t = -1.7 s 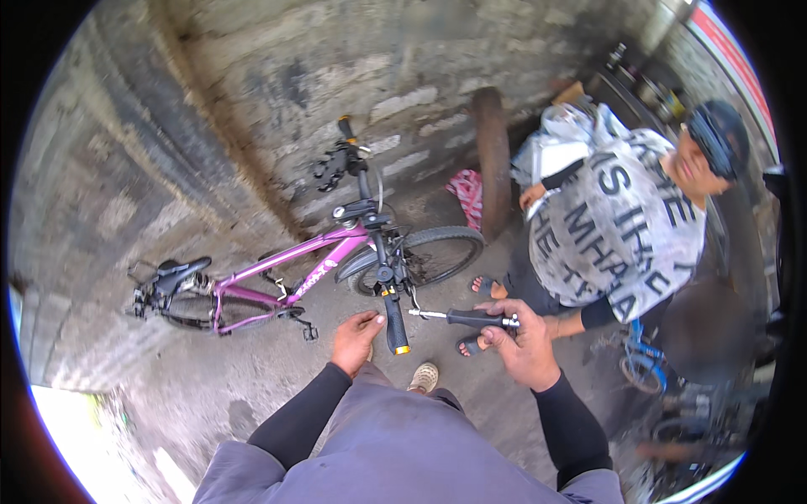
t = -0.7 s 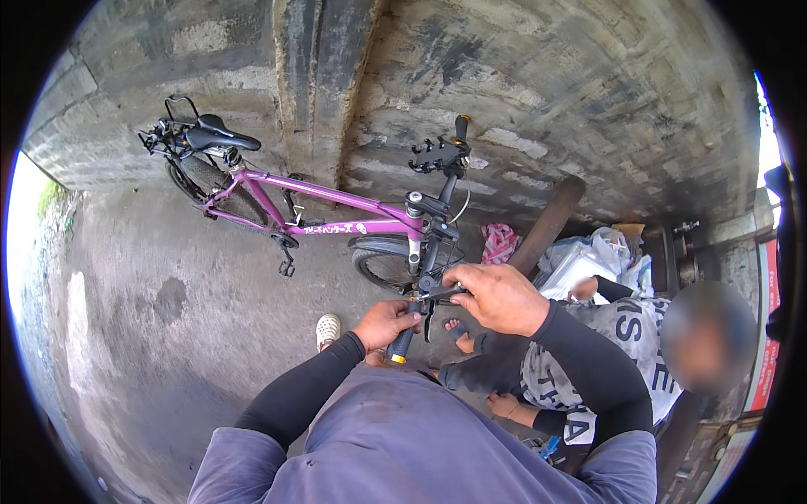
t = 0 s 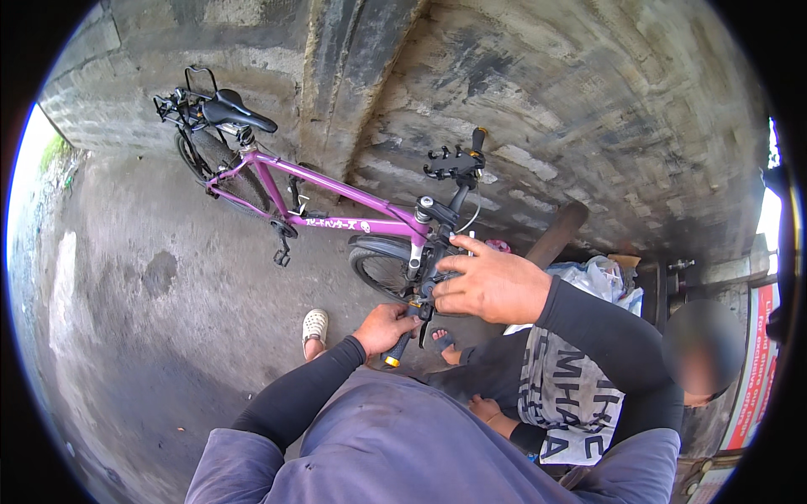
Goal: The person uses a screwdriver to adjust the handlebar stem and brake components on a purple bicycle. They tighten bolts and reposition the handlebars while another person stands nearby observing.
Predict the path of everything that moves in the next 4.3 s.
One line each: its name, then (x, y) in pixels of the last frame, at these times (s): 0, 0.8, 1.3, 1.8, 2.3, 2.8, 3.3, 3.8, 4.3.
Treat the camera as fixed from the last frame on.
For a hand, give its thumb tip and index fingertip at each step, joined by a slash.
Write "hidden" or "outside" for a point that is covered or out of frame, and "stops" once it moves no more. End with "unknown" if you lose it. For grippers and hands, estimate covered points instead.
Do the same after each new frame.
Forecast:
T-handle screwdriver: (434, 304) (452, 297) (450, 293) (449, 289) (448, 297) (450, 296) (445, 295) (456, 303) (437, 278)
right hand: (459, 306)/(442, 301) (463, 300)/(453, 281) (468, 295)/(447, 288) (466, 287)/(451, 283) (469, 303)/(449, 282) (468, 311)/(448, 283) (460, 301)/(445, 267) (480, 296)/(460, 284) (450, 296)/(462, 296)

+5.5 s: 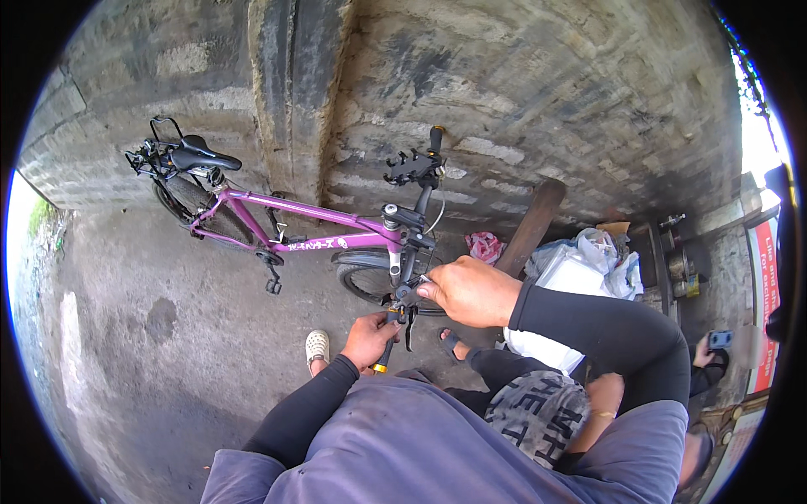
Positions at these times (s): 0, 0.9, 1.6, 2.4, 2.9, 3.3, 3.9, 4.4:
T-handle screwdriver: (419, 295) (422, 297) (404, 292) (410, 293) (418, 300) (415, 299) (403, 291) (408, 297)
left hand: (396, 325)/(396, 326) (393, 323)/(394, 326) (392, 323)/(394, 324) (392, 323)/(393, 320) (393, 327)/(391, 323) (394, 326)/(394, 323) (393, 328)/(393, 323) (384, 324)/(379, 316)
right hand: (423, 294)/(436, 289) (443, 293)/(434, 282) (411, 296)/(434, 291) (429, 299)/(408, 282) (437, 301)/(428, 276) (415, 307)/(422, 286) (409, 288)/(424, 286) (410, 316)/(415, 295)

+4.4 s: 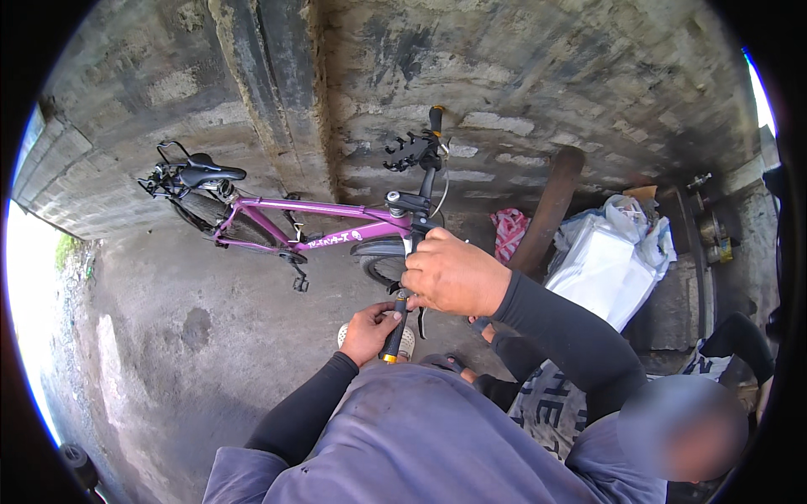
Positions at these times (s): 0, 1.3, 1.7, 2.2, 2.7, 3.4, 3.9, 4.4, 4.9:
T-handle screwdriver: (410, 286) (449, 348) (436, 359) (432, 361) (424, 366) (413, 358) (418, 350) (412, 356) (420, 360)
purple bicycle: (323, 226) (327, 241) (321, 244) (309, 246) (307, 249) (303, 248) (300, 245) stops
left hand: (398, 314)/(395, 306) (396, 361)/(381, 327) (393, 357)/(390, 320) (393, 359)/(391, 323) (396, 362)/(393, 323) (396, 355)/(393, 322) (400, 356)/(402, 322) stops
right hand: (412, 306)/(417, 283) (459, 356)/(456, 334) (443, 372)/(444, 349) (436, 377)/(439, 352) (434, 377)/(424, 357) (419, 365)/(420, 339) (417, 343)/(431, 325) (422, 355)/(411, 328) (467, 358)/(429, 345)

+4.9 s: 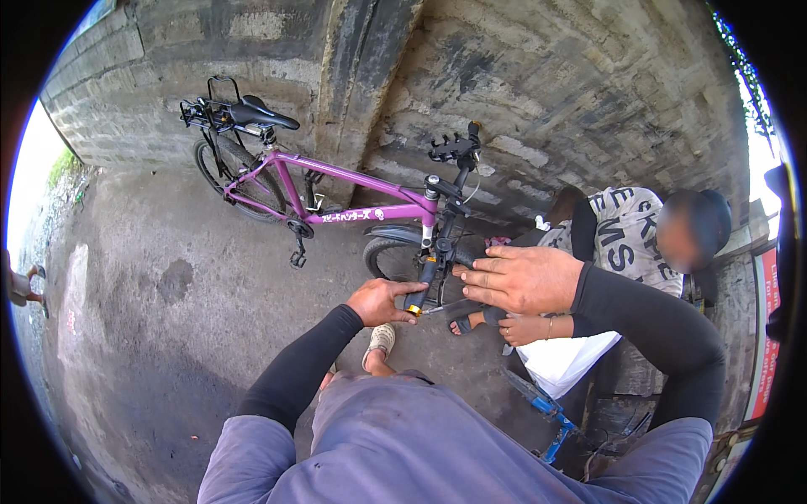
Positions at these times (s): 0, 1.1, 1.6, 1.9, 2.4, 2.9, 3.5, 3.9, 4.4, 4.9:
purple bicycle: (343, 198) (351, 202) (348, 197) (352, 196) (356, 196) (352, 197) (351, 198) (357, 193) stops
right hand: (498, 306)/(468, 288) (462, 288)/(470, 298) (486, 310)/(455, 291) (493, 300)/(464, 284) (459, 300)/(462, 296) (484, 323)/(468, 302) (452, 303)/(464, 297) (463, 306)/(457, 293) (463, 306)/(470, 294) (462, 298)/(473, 291)

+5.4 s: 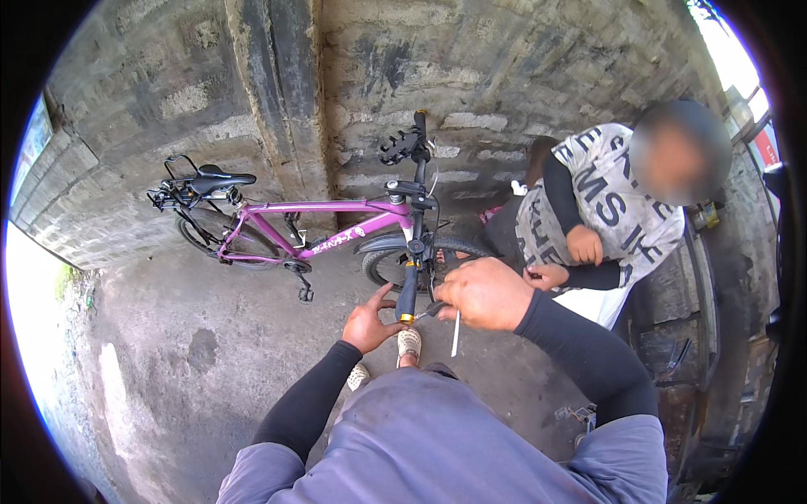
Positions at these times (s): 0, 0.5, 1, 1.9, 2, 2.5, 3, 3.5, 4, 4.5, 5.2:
T-handle screwdriver: (438, 309) (481, 341) (486, 384) (268, 381) (249, 380) (223, 341) (255, 221) (287, 219) (276, 210) (276, 213) (276, 217)
purple bicycle: (323, 226) (324, 228) (320, 220) (323, 218) (326, 220) (322, 233) (337, 235) (357, 235) stops
left hand: (408, 328)/(391, 285) (409, 298)/(410, 310) (393, 274)/(400, 288) (258, 361)/(265, 371) (243, 361)/(250, 372) (235, 336)/(226, 345) (267, 221)/(261, 228) (289, 228)/(283, 228) (279, 218)/(271, 219) (283, 219)/(283, 221) (278, 224)/(273, 225)
right hand: (442, 315)/(451, 300) (501, 339)/(497, 338) (510, 383)/(495, 381) (399, 305)/(437, 284) (397, 293)/(441, 281) (404, 299)/(438, 297) (417, 306)/(436, 311) stops

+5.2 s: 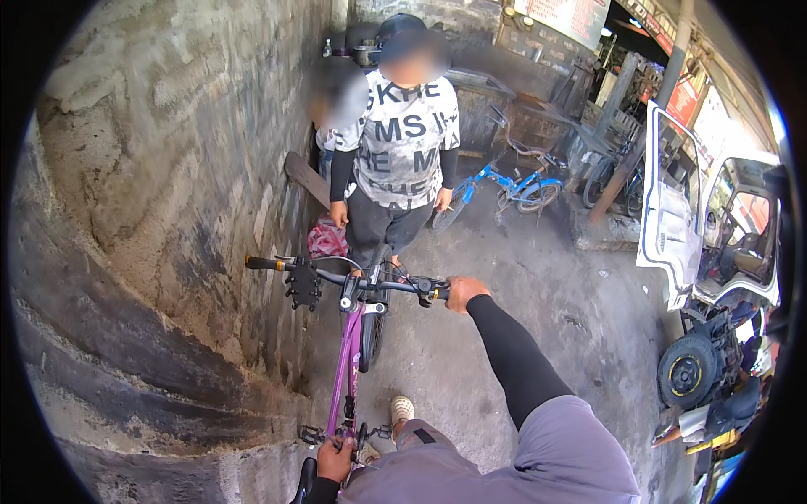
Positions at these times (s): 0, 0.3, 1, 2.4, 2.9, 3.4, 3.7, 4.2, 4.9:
T-handle screwdriver: (339, 442) (342, 449) outside outside outside outside outside outside outside
purple bicycle: (347, 372) (344, 374) (337, 398) stops
left hand: (350, 439)/(348, 446) (354, 446)/(350, 452) outside outside outside outside outside outside outside
right hand: (453, 298)/(452, 291) (454, 300)/(453, 290) (504, 296)/(512, 279) (535, 438)/(525, 433) (451, 494)/(440, 489) outside outside outside outside

